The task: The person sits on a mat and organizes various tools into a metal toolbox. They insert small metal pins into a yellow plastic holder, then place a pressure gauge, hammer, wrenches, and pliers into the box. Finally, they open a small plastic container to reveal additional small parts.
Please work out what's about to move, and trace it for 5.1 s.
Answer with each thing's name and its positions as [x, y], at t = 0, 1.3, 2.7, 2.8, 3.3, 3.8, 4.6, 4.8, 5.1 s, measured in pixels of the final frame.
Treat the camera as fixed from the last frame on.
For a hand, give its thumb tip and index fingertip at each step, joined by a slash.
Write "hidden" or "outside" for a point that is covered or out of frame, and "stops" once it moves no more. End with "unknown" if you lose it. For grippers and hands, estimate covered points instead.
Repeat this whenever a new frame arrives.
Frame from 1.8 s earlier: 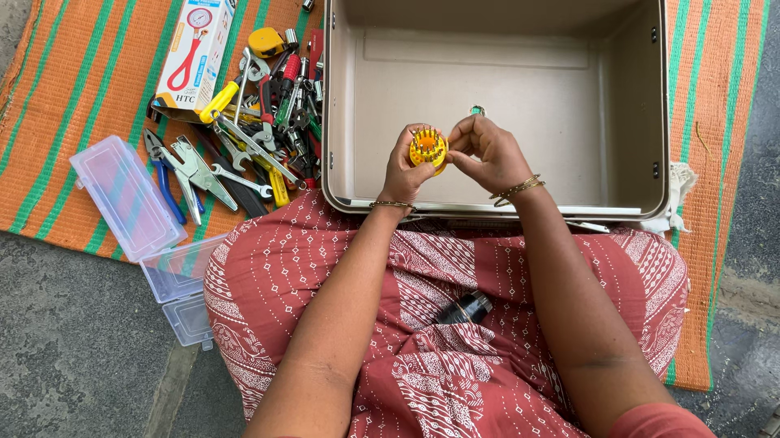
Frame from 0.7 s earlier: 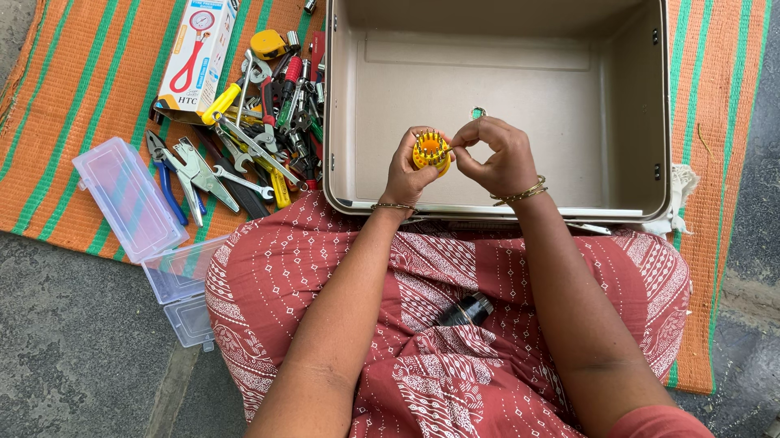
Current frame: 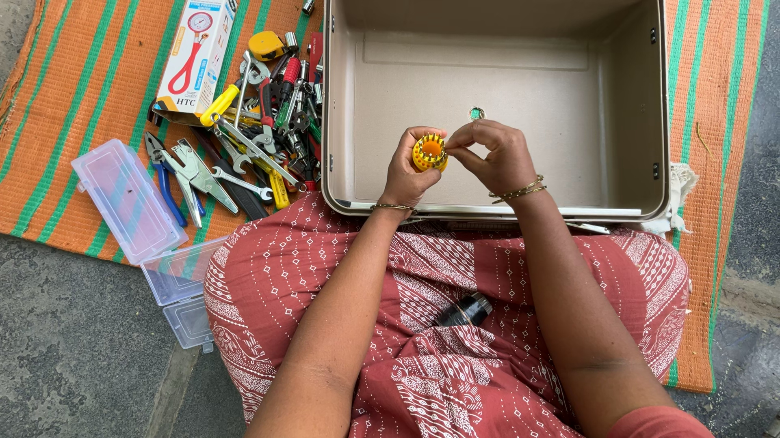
yellow screwdriver bit holder: [430, 152] [389, 136] [426, 146] [426, 145] [429, 145] [431, 145] [427, 138] stops
small metal screwdriver bit: hidden hidden [447, 146] [456, 131] [444, 138] [445, 143] hidden hidden hidden
left hand: [439, 173]/[437, 135] [398, 147]/[381, 121] [423, 160]/[433, 128] [425, 162]/[435, 130] [429, 160]/[436, 129] [436, 160]/[435, 128] [432, 153]/[428, 122] [434, 151]/[429, 120] [433, 155]/[423, 123]
right hand: [449, 150]/[451, 144] [478, 201]/[472, 203] [449, 150]/[457, 143] [453, 142]/[458, 132] [449, 138]/[450, 131] [450, 143]/[453, 136] [457, 190]/[456, 184] [464, 288]/[449, 278] [482, 328]/[443, 311]

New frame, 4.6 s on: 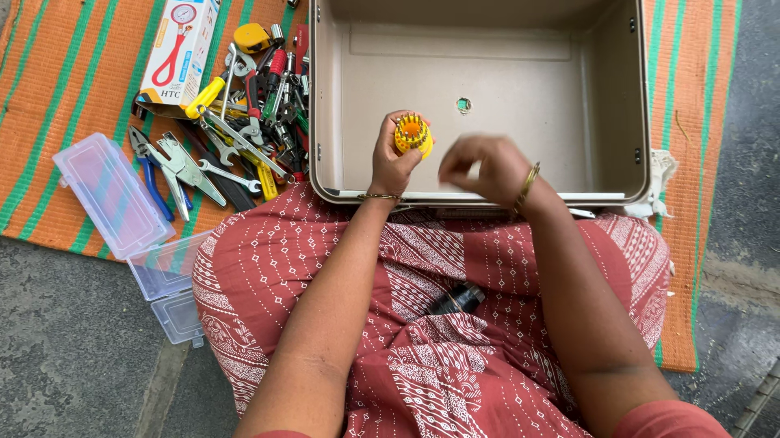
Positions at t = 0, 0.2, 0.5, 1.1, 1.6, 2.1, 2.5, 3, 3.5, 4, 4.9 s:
yellow screwdriver bit holder: [413, 134] [414, 135] [410, 137] [415, 143] [452, 193] [461, 206] [451, 203] [441, 200] [441, 199] [439, 203] [445, 194]
black bit holder cover: [457, 299] [457, 299] [453, 300] [484, 192] [526, 186] [514, 174] [494, 188] [488, 189] [484, 198] [479, 201] [478, 191]
left hand: [419, 148]/[414, 119] [421, 147]/[415, 116] [420, 150]/[410, 119] [427, 156]/[412, 125] [463, 216]/[455, 170] [476, 230]/[472, 186] [470, 223]/[463, 184] [462, 218]/[451, 178] [449, 219]/[451, 181] [457, 225]/[453, 172] [436, 207]/[458, 166]
right hand: [444, 181]/[443, 174] [453, 276]/[438, 266] [472, 317]/[433, 301] [517, 183]/[503, 171] [555, 166]/[518, 147] [554, 171]/[540, 136] [517, 204]/[523, 160] [503, 212]/[508, 169] [487, 222]/[485, 196] [488, 226]/[480, 204] [480, 209]/[485, 176]

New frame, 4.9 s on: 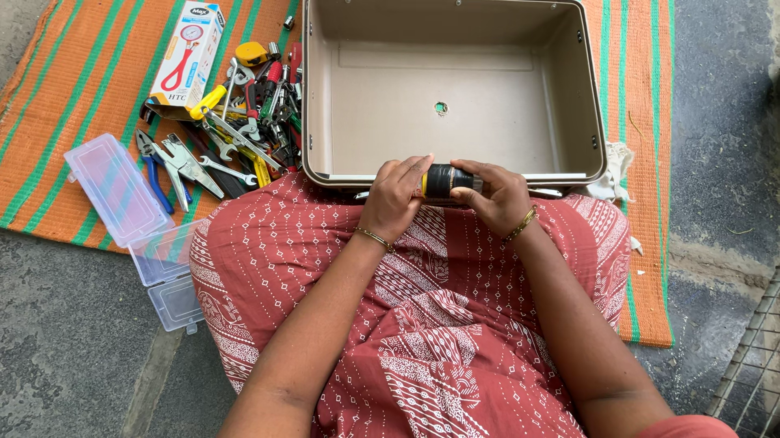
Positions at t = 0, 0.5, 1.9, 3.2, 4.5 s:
yellow screwdriver bit holder: [422, 184] [423, 188] [419, 187] [535, 173] [527, 182]
black bit holder cover: [451, 181] [453, 188] [448, 186] [553, 165] [547, 167]
left hand: [415, 198]/[430, 156] [422, 201]/[438, 156] [411, 195]/[431, 153] [438, 217]/[435, 174] [312, 191]/[300, 169]
right hand: [452, 193]/[455, 163] [466, 173]/[463, 174] [441, 205]/[452, 167] [552, 169]/[568, 154] [376, 211]/[372, 186]

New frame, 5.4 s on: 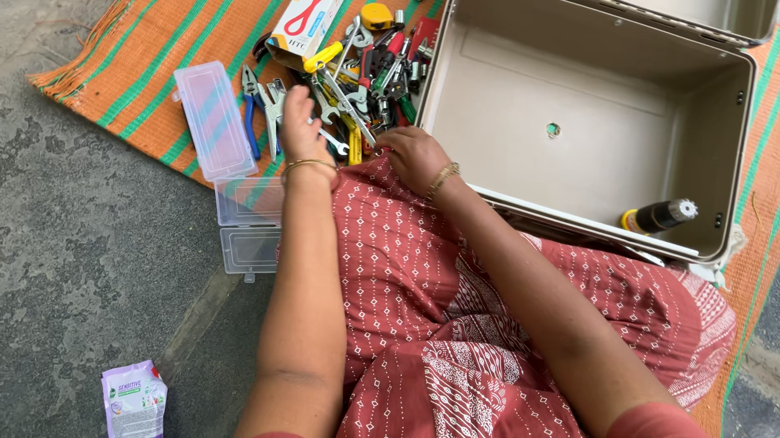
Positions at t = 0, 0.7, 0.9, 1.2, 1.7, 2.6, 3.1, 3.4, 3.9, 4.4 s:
tyre pressure gauge carton: [305, 24] [305, 24] [305, 24] [305, 24] [305, 24] [308, 23] [298, 29] [272, 18] [439, 25] [579, 92]
long steel socket wrench: [347, 107] [347, 107] [345, 103] [334, 106] [338, 127] [337, 134] [340, 129] stops
left hand: [296, 92]/[301, 89] [309, 91]/[318, 91] [310, 90]/[318, 89] [304, 88]/[319, 82] [307, 89]/[316, 92] [272, 32]/[290, 21] [280, 59]/[272, 51] [249, 47]/[235, 44] [332, 63]/[344, 51] [416, 98]/[416, 85]
right hand: [388, 153]/[378, 142] [363, 160]/[362, 141] [364, 145]/[357, 133] [366, 133]/[353, 125] [366, 149]/[349, 138] [366, 148]/[351, 149] [356, 155]/[348, 152] [359, 152]/[351, 142] [519, 71]/[534, 17] [620, 104]/[631, 75]

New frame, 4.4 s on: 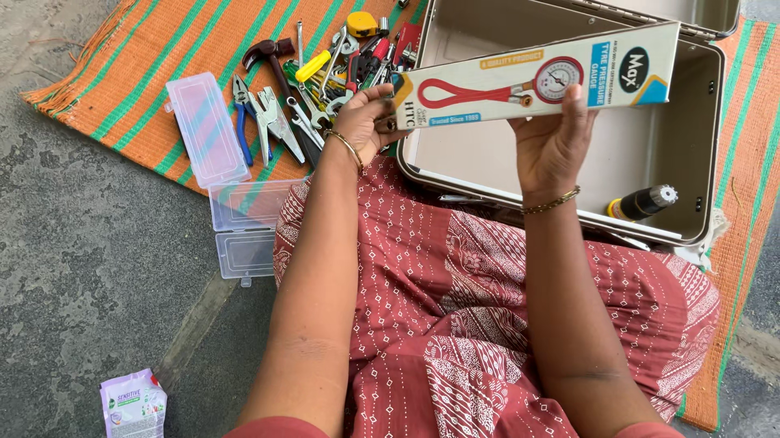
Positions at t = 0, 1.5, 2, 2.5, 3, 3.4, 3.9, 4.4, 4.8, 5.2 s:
tyre pressure gauge carton: [534, 83] [574, 172] [484, 210] stops
red tyre pressure gauge: hidden [477, 67] [531, 85] [558, 120] [490, 124] [467, 123] [454, 116] stops
left hand: [390, 100]/[390, 89] [405, 120]/[419, 94] [437, 121]/[459, 97] [495, 160]/[496, 151] [485, 127]/[482, 91] [462, 112]/[450, 77] [448, 105]/[428, 59] [447, 100]/[431, 56] [447, 100]/[431, 56] [402, 69]/[401, 64]
right hand: [572, 92]/[582, 67] [610, 136]/[582, 130] [516, 146]/[499, 124] [545, 139]/[526, 122] [499, 152]/[479, 129] [481, 166]/[465, 146] [482, 173]/[471, 162] [482, 170]/[470, 157] [482, 171]/[473, 157] [491, 167]/[479, 158]

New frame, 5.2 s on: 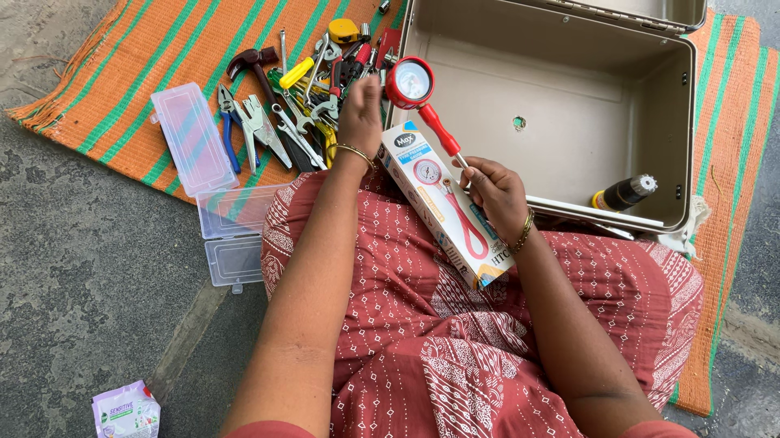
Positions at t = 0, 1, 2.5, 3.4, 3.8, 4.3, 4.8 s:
tyre pressure gauge carton: [447, 204] [401, 142] [416, 104] [417, 94] [427, 92] [425, 120] [457, 129]
red tyre pressure gauge: [434, 122] [466, 109] [508, 126] [477, 158] [474, 171] [473, 183] [503, 203]
left hand: [375, 80]/[376, 76] [388, 143]/[390, 103] [424, 145]/[453, 114] [422, 127]/[439, 91] [430, 144]/[458, 109] [434, 171]/[465, 137] [465, 185]/[502, 162]
right hand: [467, 170]/[456, 162] [486, 163]/[476, 157] [530, 197]/[517, 175] [518, 226]/[507, 201] [526, 231]/[510, 208] [524, 220]/[508, 212] [541, 190]/[511, 190]

